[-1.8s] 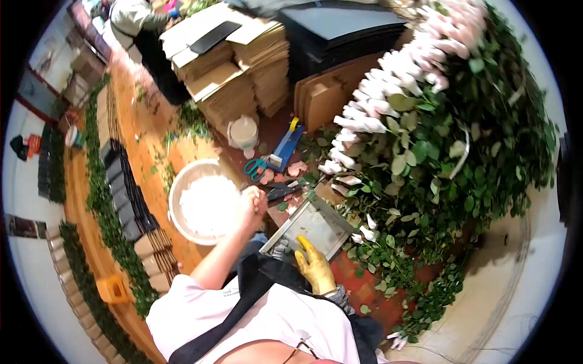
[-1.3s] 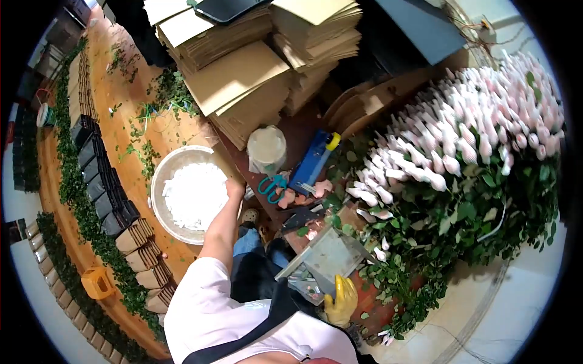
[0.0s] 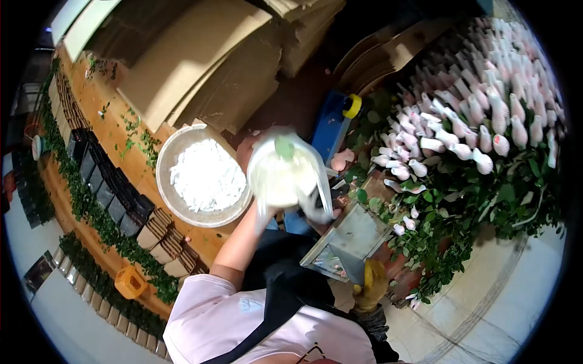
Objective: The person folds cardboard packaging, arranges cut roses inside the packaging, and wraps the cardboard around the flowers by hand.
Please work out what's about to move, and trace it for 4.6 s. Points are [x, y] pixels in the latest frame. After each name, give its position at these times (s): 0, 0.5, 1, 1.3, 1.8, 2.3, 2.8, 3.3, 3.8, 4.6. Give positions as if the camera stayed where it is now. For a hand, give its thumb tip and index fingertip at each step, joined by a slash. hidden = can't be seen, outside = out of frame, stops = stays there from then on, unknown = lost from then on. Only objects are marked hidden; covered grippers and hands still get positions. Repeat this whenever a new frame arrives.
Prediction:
drink cup with straw in plastic bag: [286, 175] [298, 224] [297, 226] [297, 228] [298, 223] [295, 123] [286, 112] stops
large corrugated cardboard wrapper: hidden hidden hidden hidden hidden hidden [215, 140] [222, 135] [230, 155] outside
left hand: [300, 180]/[285, 153] [286, 210]/[267, 180] [293, 215]/[276, 187] [298, 215]/[282, 187] [299, 208]/[283, 182] [298, 138]/[278, 119] [271, 148]/[252, 131] [239, 144]/[232, 154] [233, 164]/[233, 165] [245, 273]/[261, 253]
right hand: [355, 282]/[367, 261] [358, 282]/[366, 263] [358, 282]/[366, 262] [358, 282]/[366, 262] [357, 282]/[367, 262] [357, 283]/[367, 261] [355, 281]/[367, 261] [355, 282]/[367, 261] [354, 283]/[366, 263] [344, 332]/[332, 348]

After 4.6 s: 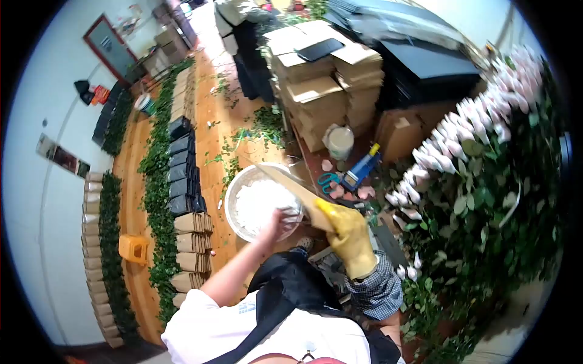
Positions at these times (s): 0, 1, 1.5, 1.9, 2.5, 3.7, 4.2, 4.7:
large corrugated cardboard wrapper: [296, 193] [433, 228] [383, 250] [387, 244] [374, 257] [368, 263] stops
left hand: [278, 207]/[293, 210] [356, 215]/[357, 212] [351, 253]/[359, 257] [360, 253]/[370, 251] [348, 262]/[374, 250] [312, 97]/[309, 84] [315, 102]/[303, 84] [306, 101]/[300, 84]
right hand: [329, 223]/[319, 201] [436, 275]/[442, 267] [383, 254]/[388, 252] [394, 235]/[401, 226] [344, 281]/[355, 273] [356, 269]/[378, 251] stops

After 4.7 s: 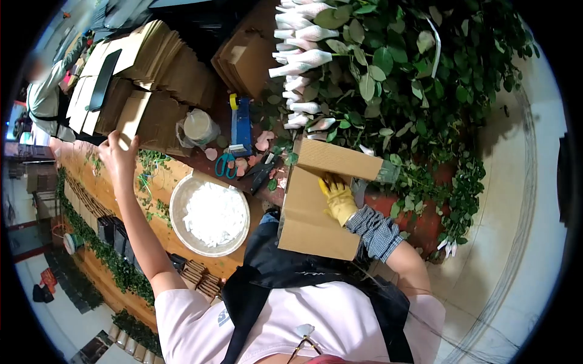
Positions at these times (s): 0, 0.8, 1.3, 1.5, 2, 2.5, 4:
large corrugated cardboard wrapper: [323, 200] [324, 203] [315, 202] [320, 200] [313, 190] [316, 194] [322, 192]
small cardboard insert: [133, 116] [307, 191] [301, 191] [302, 186] [301, 183] [304, 187] [298, 177]
long-stemmed pink rose: hidden hidden hidden hidden hidden [352, 129] [346, 211]
left hand: [134, 139]/[116, 131] [301, 192]/[299, 194] [303, 195]/[292, 195] [311, 203]/[304, 186] [305, 210]/[308, 195] [307, 204]/[305, 192] [309, 209]/[315, 200]
right hand: [326, 210]/[322, 178] [324, 200]/[321, 187] [318, 201]/[311, 180] [320, 202]/[314, 186] [370, 225]/[358, 214] [383, 127]/[381, 127] [377, 216]/[379, 201]

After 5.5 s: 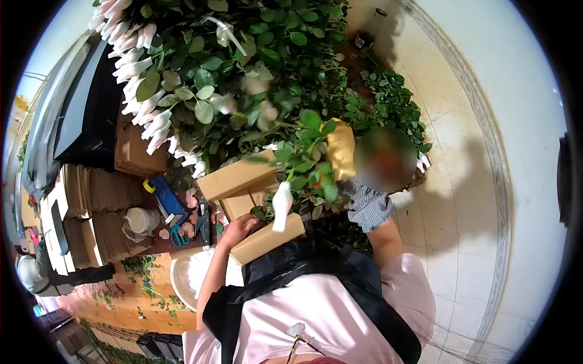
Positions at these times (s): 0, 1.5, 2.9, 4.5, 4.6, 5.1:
long-stemmed pink rose: [308, 157] [289, 195] [297, 190] [297, 190] [297, 190] hidden
long-stemmed pink rose: hidden hidden [333, 110] [354, 86] [425, 98] [421, 133]
left hand: [255, 222]/[253, 217] [250, 226]/[247, 209] [250, 221]/[242, 205] stops
right hand: [330, 141]/[319, 131] [309, 182]/[298, 178] [320, 107]/[317, 103] [355, 102]/[355, 92] [398, 101]/[402, 92] [447, 149]/[448, 138]

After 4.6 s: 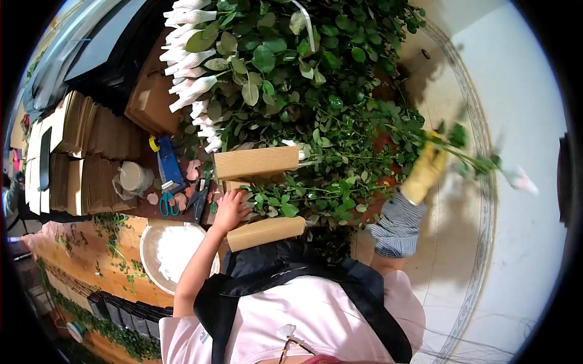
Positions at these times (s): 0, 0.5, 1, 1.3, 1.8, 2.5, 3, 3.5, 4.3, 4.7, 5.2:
long-stemmed pink rose: [446, 148] [430, 178] [299, 188] [287, 191] stops
long-stemmed pink rose: hidden hidden hidden hidden hidden [301, 184] [342, 184] [458, 154] [421, 155] stops
long-stemmed pink rose: hidden hidden hidden hidden hidden hidden hidden hidden [310, 84] [319, 141] [314, 163]
right hand: [427, 145]/[432, 138] [453, 198]/[457, 189] [334, 188]/[326, 183] [304, 188]/[301, 189] [303, 180]/[302, 182] [299, 183]/[300, 179] [361, 184]/[361, 178] [441, 157]/[443, 156] [324, 89]/[323, 88] [379, 141]/[376, 132] [360, 167]/[360, 159]

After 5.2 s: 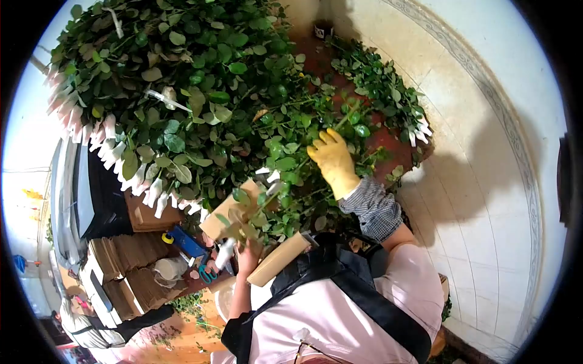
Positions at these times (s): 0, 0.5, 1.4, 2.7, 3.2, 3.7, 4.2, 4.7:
long-stemmed pink rose: hidden hidden hidden [260, 232] [270, 231] [277, 230] [271, 237] [271, 237]
long-stemmed pink rose: [296, 204] [296, 204] [296, 204] [296, 204] [290, 210] [283, 216] [276, 222] [265, 230]
long-stemmed pink rose: [291, 173] [308, 200] [292, 208] [292, 208] hidden hidden hidden [278, 215]
white foam net bud sleeves: hidden hidden hidden [261, 253] [256, 255] [247, 251] [248, 243] [237, 243]
left hand: [262, 247]/[251, 233] [259, 246]/[251, 232] [262, 246]/[252, 232] [243, 253]/[240, 250] [245, 257]/[248, 258] [241, 256]/[241, 258] [241, 247]/[241, 249] [236, 242]/[236, 244]
right hand: [318, 156]/[313, 149] [323, 178]/[322, 176] [251, 141]/[242, 137] [274, 225]/[259, 219] [277, 243]/[277, 240] [276, 237]/[273, 233] [265, 230]/[267, 225] [260, 229]/[263, 225]

